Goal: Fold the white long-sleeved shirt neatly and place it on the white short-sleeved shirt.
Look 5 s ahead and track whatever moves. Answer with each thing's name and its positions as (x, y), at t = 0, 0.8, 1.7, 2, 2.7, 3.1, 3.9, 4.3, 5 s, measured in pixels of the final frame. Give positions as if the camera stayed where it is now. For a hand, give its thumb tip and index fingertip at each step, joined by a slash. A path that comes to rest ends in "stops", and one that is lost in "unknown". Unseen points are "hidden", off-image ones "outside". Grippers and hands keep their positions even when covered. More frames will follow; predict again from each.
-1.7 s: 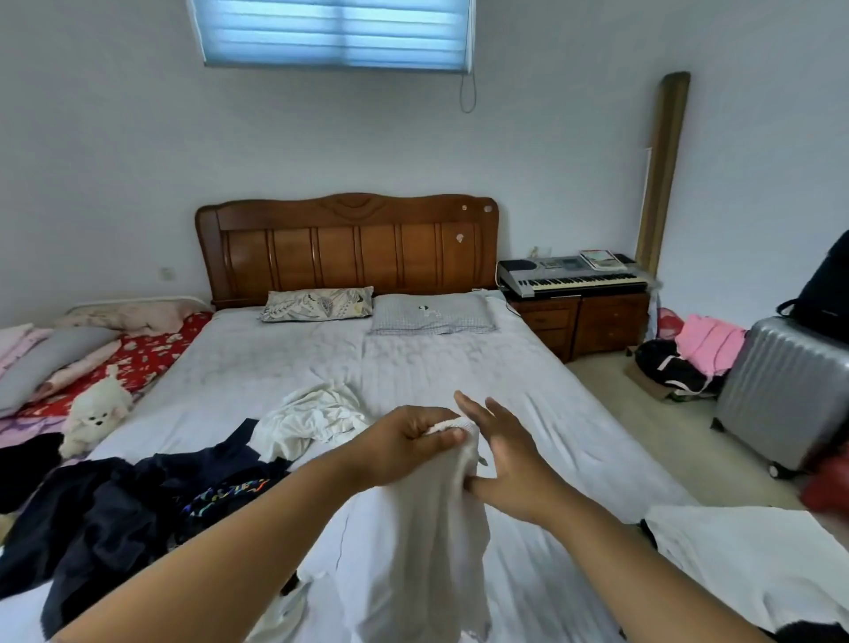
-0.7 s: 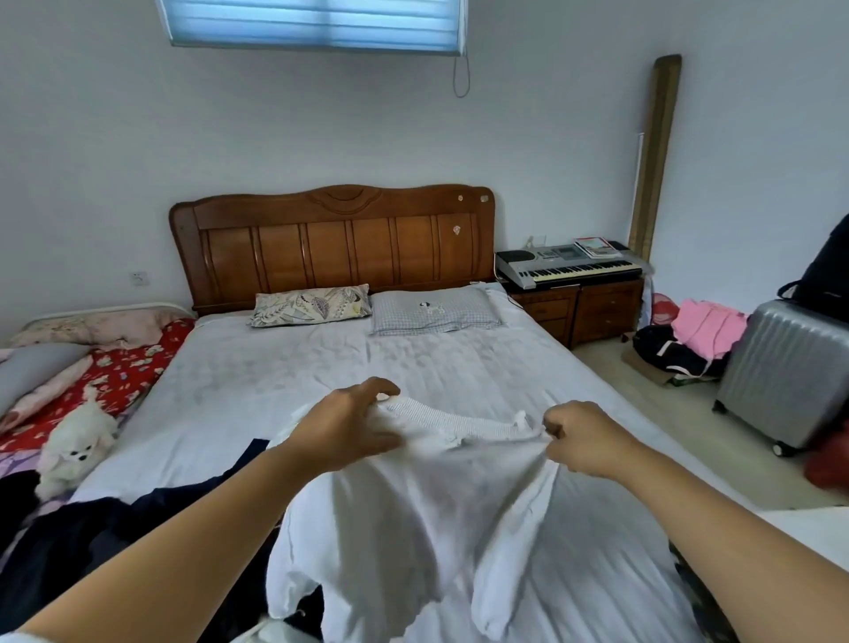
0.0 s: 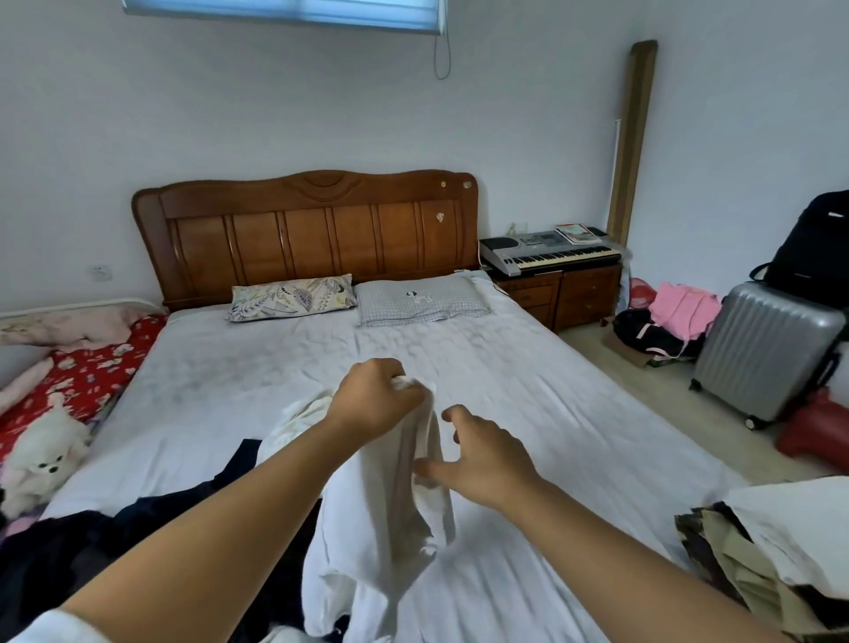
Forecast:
white long-sleeved shirt: (378, 510) (437, 478) (512, 443) (519, 372) (535, 616) (535, 616) (525, 614) (525, 582) (529, 585)
left hand: (410, 387)/(388, 397) (440, 374)/(422, 382) (432, 376)/(434, 387) (444, 321)/(444, 324) (442, 624)/(452, 630) (469, 588)/(469, 573) (421, 545)/(431, 536) (455, 577)/(469, 564) (444, 552)/(453, 551)
right hand: (411, 463)/(444, 427) (533, 415)/(528, 421) (604, 375)/(613, 380) (608, 319)/(604, 324) outside (564, 614)/(561, 604) (489, 558)/(493, 568) (464, 532)/(460, 544) (473, 556)/(472, 551)

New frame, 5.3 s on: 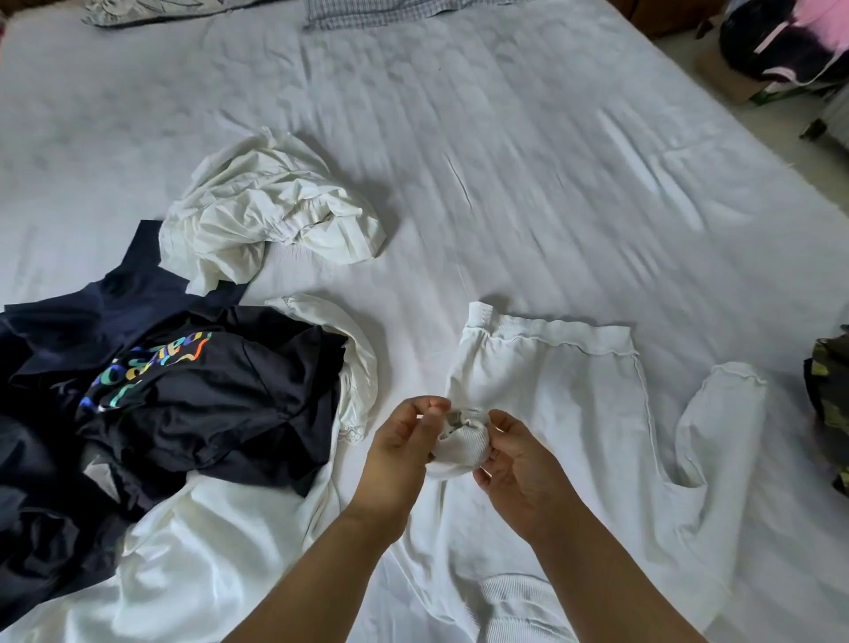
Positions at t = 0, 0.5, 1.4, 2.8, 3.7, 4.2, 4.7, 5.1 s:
white long-sleeved shirt: (564, 464) (566, 466) (573, 457) (552, 460) (561, 455) (560, 455) (552, 458) (583, 456)
left hand: (442, 412)/(447, 412) (432, 447)/(437, 428) (456, 405)/(463, 419) (477, 393)/(487, 375) (464, 447)/(446, 452) (462, 451)/(434, 440) (493, 498)/(474, 432) (631, 447)/(612, 394)
right hand: (475, 427)/(483, 414) (475, 432)/(461, 422) (481, 396)/(474, 395) (547, 389)/(531, 386) (608, 365)/(612, 355) (629, 371)/(627, 358) (577, 425)/(585, 387) (737, 419)/(755, 397)

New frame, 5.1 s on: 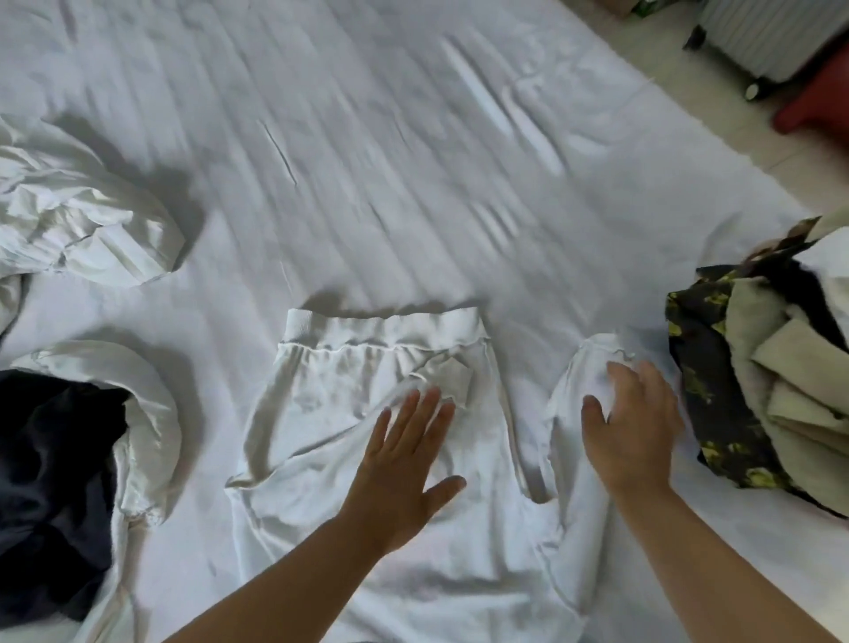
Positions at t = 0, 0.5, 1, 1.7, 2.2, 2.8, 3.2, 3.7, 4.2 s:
white long-sleeved shirt: (411, 497) (422, 453) (441, 473) (388, 548) (405, 626) (415, 612) (423, 598) (423, 611) (417, 538)
left hand: (467, 474)/(449, 404) (594, 364)/(575, 314) (574, 391)/(600, 376) (548, 514)/(552, 475) (487, 477)/(523, 523) (510, 463)/(493, 523) (529, 529)/(513, 488) (562, 538)/(568, 431) (459, 374)/(465, 376)
right hand: (594, 401)/(613, 370) (596, 402)/(591, 396) (617, 399)/(613, 380) (573, 478)/(579, 477) (547, 510)/(564, 524) (576, 489)/(573, 491) (538, 509)/(564, 496) (561, 449)/(565, 454) (529, 534)/(532, 518)

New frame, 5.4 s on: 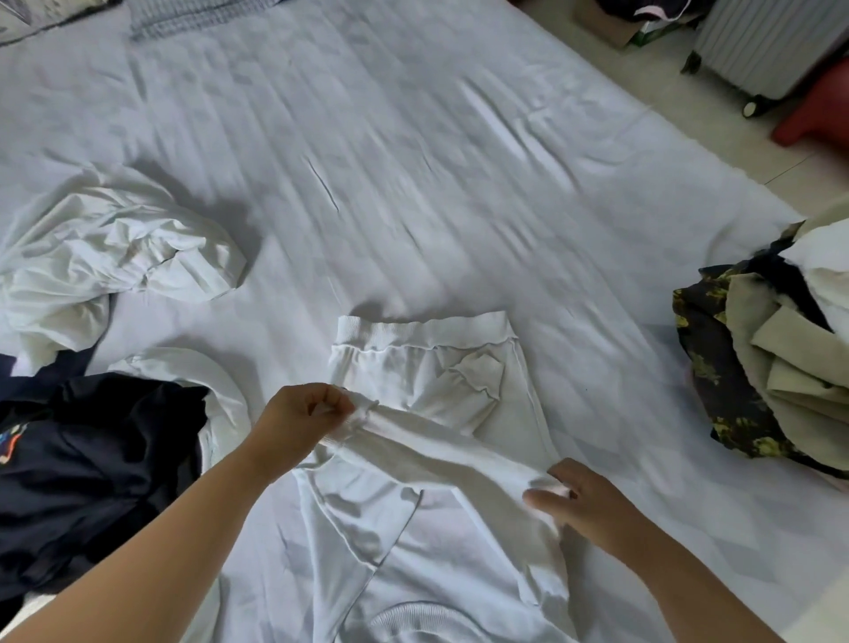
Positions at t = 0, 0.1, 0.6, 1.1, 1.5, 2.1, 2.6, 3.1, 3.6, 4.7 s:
white long-sleeved shirt: (438, 484) (439, 482) (432, 483) (432, 490) (434, 495) (433, 462) (434, 469) (439, 474) outside outside
left hand: (342, 414)/(351, 414) (336, 412)/(360, 404) (445, 464)/(423, 392) outside/(366, 553) outside/(353, 610) (305, 418)/(304, 422) (387, 473)/(360, 424) (369, 484)/(355, 413) (798, 416)/(836, 272) outside
right hand: (522, 494)/(553, 499) (528, 481)/(571, 495) (453, 519)/(461, 454) outside/(520, 576) (563, 615)/(507, 576) (526, 377)/(534, 388) (467, 444)/(484, 417) (504, 447)/(504, 387) outside outside

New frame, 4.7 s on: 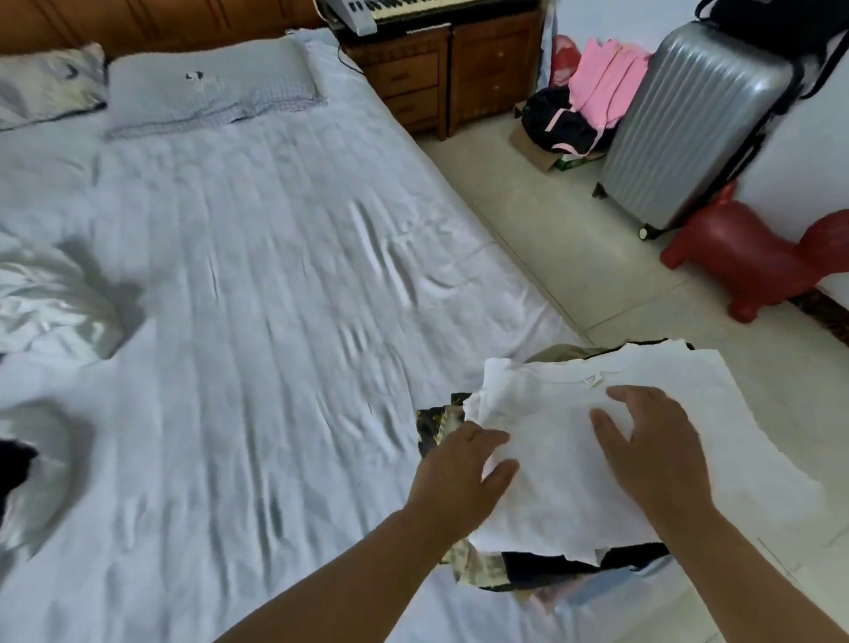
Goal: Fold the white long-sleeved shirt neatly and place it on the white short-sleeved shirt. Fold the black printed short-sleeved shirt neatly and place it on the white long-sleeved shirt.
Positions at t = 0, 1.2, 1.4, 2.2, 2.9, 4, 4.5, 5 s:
white long-sleeved shirt: (564, 457) hidden hidden hidden hidden hidden hidden (456, 495)
black printed short-sleeved shirt: (13, 471) (13, 471) outside outside outside outside outside outside
left hand: (515, 457)/(509, 428) outside outside outside unknown
right hand: (596, 410)/(606, 392) outside outside outside unknown

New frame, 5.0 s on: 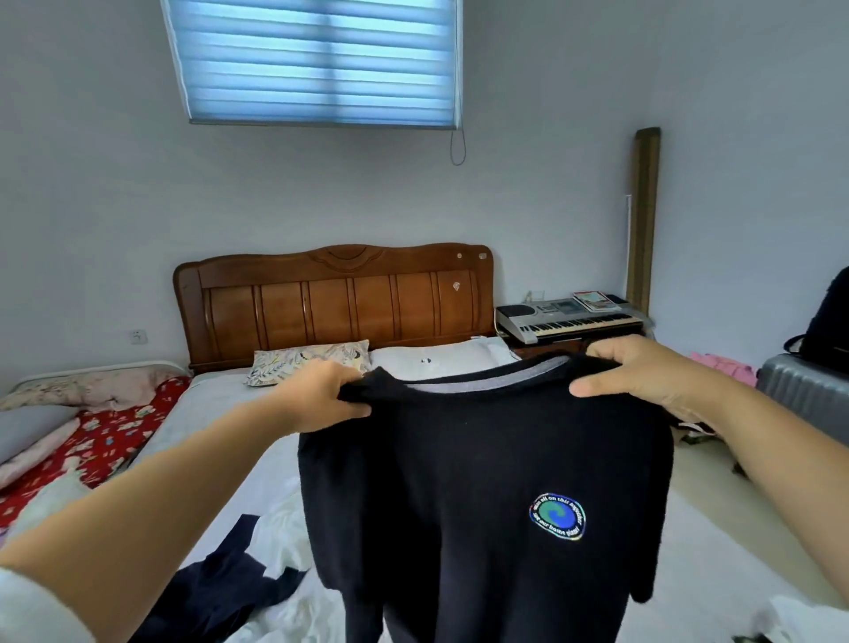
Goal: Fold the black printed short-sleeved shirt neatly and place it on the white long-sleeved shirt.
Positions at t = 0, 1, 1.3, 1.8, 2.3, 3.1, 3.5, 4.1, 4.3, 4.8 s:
black printed short-sleeved shirt: (484, 510) (498, 407) (496, 396) (508, 627) outside outside outside outside outside outside
left hand: (370, 409)/(360, 405) (436, 340)/(415, 307) (428, 363)/(420, 329) outside outside outside outside outside outside outside
right hand: (567, 392)/(563, 377) (573, 326)/(580, 315) (602, 356)/(601, 338) outside outside outside outside outside outside outside

